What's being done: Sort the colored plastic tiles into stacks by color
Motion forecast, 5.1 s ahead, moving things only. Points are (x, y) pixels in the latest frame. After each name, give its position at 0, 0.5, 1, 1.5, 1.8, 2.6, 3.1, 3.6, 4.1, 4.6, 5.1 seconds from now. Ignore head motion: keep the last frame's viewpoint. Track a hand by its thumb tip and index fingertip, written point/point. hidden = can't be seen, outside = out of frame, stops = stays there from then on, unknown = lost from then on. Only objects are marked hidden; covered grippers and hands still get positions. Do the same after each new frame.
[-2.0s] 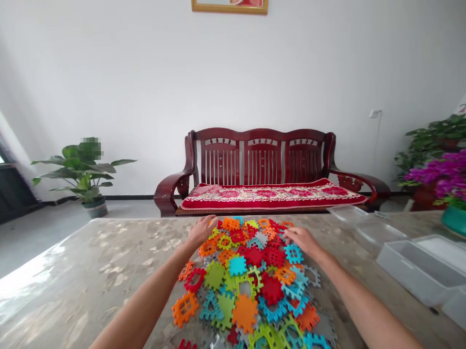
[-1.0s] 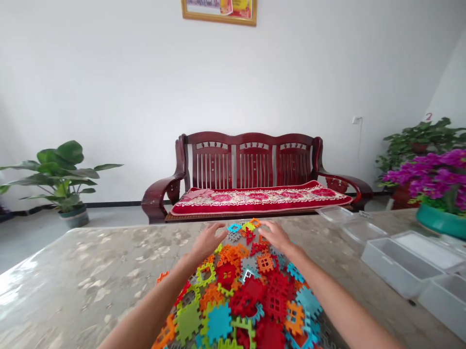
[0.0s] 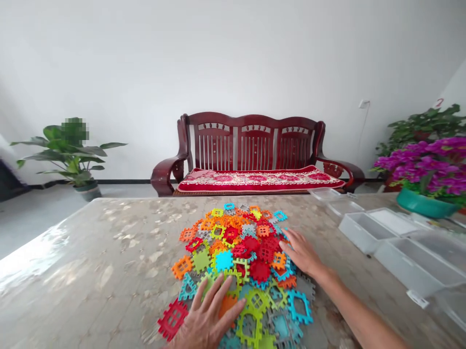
pile of colored plastic tiles: (240, 264) (242, 263) (234, 254) (237, 255) (234, 256) (235, 253) (234, 248) (234, 242) (233, 250) (233, 243) (232, 241)
blue round-hole tile: (299, 307) (299, 307) (299, 307) (299, 307) (299, 307) (299, 307) (299, 307) (299, 307) (299, 307) (289, 281) (283, 265)
left hand: outside/(244, 300) outside/(255, 298) (251, 333)/(270, 306) (204, 240)/(205, 230) (195, 237)/(197, 232) (223, 323)/(233, 285) (224, 312)/(248, 289) unknown
right hand: (281, 242)/(281, 230) (292, 240)/(288, 232) (284, 239)/(280, 234) (289, 245)/(284, 238) (286, 274)/(284, 242) outside/(255, 285) (259, 313)/(242, 287) (255, 283)/(246, 276) (263, 244)/(254, 231) (285, 282)/(269, 260) (295, 272)/(280, 266)

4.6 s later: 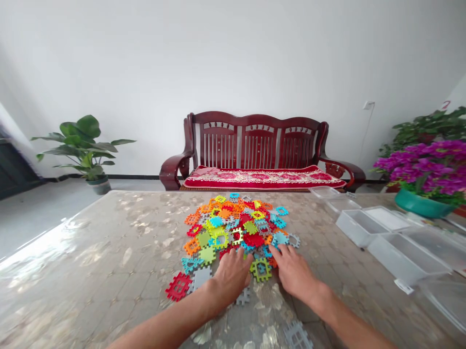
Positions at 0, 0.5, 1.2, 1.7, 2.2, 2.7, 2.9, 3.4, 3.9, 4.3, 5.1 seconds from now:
lime green frame tile: (261, 269) (261, 269) (262, 282) (266, 284) (272, 271) (254, 232) stops
blue round-hole tile: (284, 262) (281, 250) hidden hidden hidden (277, 238) (279, 240) (277, 240) (282, 243) (284, 240) (244, 218)
left hand: (247, 278)/(249, 264) (241, 255)/(242, 258) (234, 297)/(237, 265) (232, 299)/(238, 278) (228, 300)/(236, 281) (225, 250)/(230, 236) (228, 248)/(231, 236) (257, 284)/(264, 256) (253, 279)/(261, 261) (261, 269)/(265, 266) (236, 235)/(237, 234)
right hand: (283, 268)/(269, 249) (292, 260)/(279, 255) (271, 269)/(265, 257) (275, 275)/(264, 263) (278, 263)/(268, 246) (276, 243)/(276, 222) (282, 253)/(281, 227) (276, 253)/(280, 231) (282, 248)/(285, 238) (284, 242)/(283, 234) (260, 226)/(262, 217)

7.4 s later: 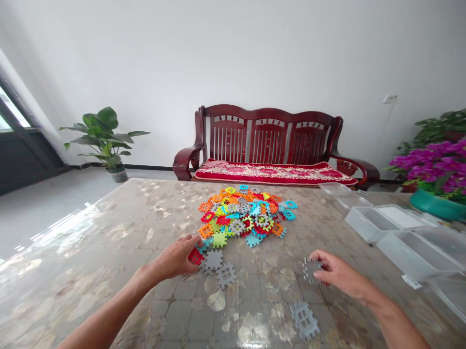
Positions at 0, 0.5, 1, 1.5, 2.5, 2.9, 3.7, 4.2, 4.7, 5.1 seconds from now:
red window tile: (195, 256) (202, 250) (201, 257) hidden hidden (201, 252) (198, 260) (192, 250) (201, 266) (214, 202)
gray window tile: (305, 320) (307, 326) (230, 283) (227, 288) (218, 281) (229, 275) (228, 280) (263, 206) hidden hidden
solid gray tile: (313, 270) (302, 312) (228, 275) (224, 273) (215, 268) (240, 207) hidden hidden hidden hidden
solid gray tile: (213, 260) (213, 260) (213, 260) (222, 256) (215, 259) (236, 204) hidden hidden hidden hidden
gray window tile: (226, 275) (226, 275) (226, 275) (226, 275) (226, 275) (226, 275) (226, 275) (208, 271) (209, 267) hidden
left hand: (193, 265)/(199, 252) (200, 260)/(213, 234) (212, 260)/(215, 238) (216, 258)/(214, 240) (214, 241)/(212, 241) (221, 207)/(220, 207) (201, 269)/(203, 258) (205, 286)/(207, 251) (204, 265)/(202, 266) (219, 205)/(216, 200)
right hand: (317, 279)/(309, 269) (316, 318)/(302, 302) (238, 288)/(228, 260) (225, 287)/(225, 246) (218, 275)/(217, 253) (235, 210)/(238, 205) (225, 300)/(226, 270) (257, 210)/(258, 204) (308, 219)/(306, 216) (287, 202)/(285, 200)

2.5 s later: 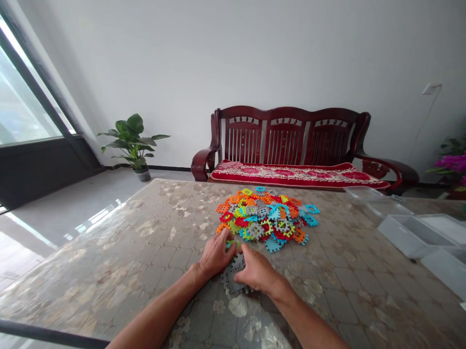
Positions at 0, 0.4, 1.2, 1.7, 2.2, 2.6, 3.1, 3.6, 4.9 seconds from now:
pile of colored plastic tiles: (264, 217) (264, 217) (264, 217) (264, 217) (264, 217) (262, 218) (259, 221) (263, 223) (261, 232)
red window tile: hidden (222, 253) (219, 261) (212, 250) (222, 268) (233, 203) hidden hidden hidden
gray window tile: (240, 285) (251, 280) (249, 285) (285, 210) hidden hidden hidden hidden hidden
solid gray tile: (236, 271) (261, 210) hidden hidden hidden hidden hidden hidden hidden
solid gray tile: (238, 263) (258, 207) hidden hidden hidden hidden hidden hidden hidden
gray window tile: (246, 279) (246, 279) (246, 279) (229, 273) (229, 269) hidden hidden hidden hidden
left hand: (234, 243)/(232, 243) (240, 209)/(239, 208) (222, 271)/(223, 259) (226, 288)/(226, 252) (225, 267)/(223, 268) (238, 207)/(235, 202) (249, 188)/(246, 183) (267, 196)/(267, 195) (231, 205)/(231, 204)
right hand: (238, 278)/(237, 256) (255, 213)/(257, 208) (247, 306)/(246, 274) (278, 214)/(278, 208) (333, 226)/(331, 223) (309, 205)/(306, 203) (289, 203)/(287, 200) (292, 208)/(288, 204) (325, 221)/(316, 219)

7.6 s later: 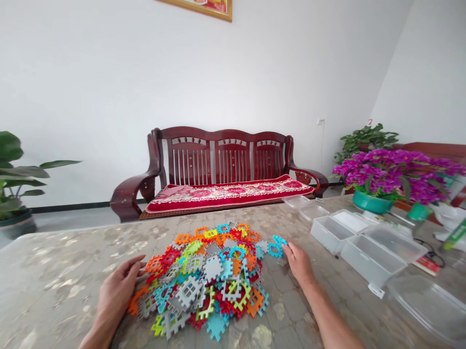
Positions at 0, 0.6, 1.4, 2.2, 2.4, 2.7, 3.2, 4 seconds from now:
blue window tile: (275, 249) (274, 248) (277, 251) (272, 263) (272, 263) (270, 264) (269, 265) (268, 268)
blue frame tile: (280, 240) (281, 244) (283, 250) (282, 247) (276, 246) (269, 252) (248, 250) (252, 243)
right hand: (282, 244)/(278, 244) (277, 256)/(274, 238) (287, 258)/(281, 250) (288, 254)/(279, 242) (284, 250)/(278, 241) (272, 257)/(268, 248) (255, 258)/(246, 246) (283, 244)/(279, 233)

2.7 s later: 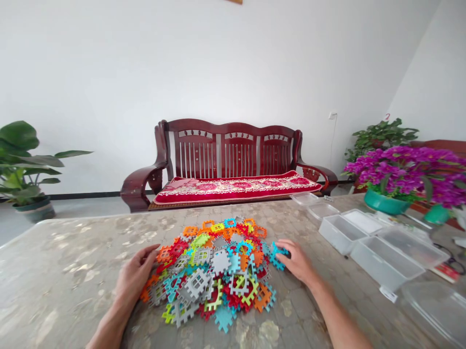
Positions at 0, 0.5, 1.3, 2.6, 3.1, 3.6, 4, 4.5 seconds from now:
blue frame tile: (280, 250) (259, 248) (267, 243) (267, 243) (267, 243) (267, 243) hidden hidden
right hand: (279, 253)/(275, 244) (261, 253)/(253, 241) (290, 241)/(286, 229) (279, 236)/(277, 229) (290, 227)/(287, 225) (281, 235)/(280, 231) (260, 237)/(259, 241) (260, 241)/(257, 242)

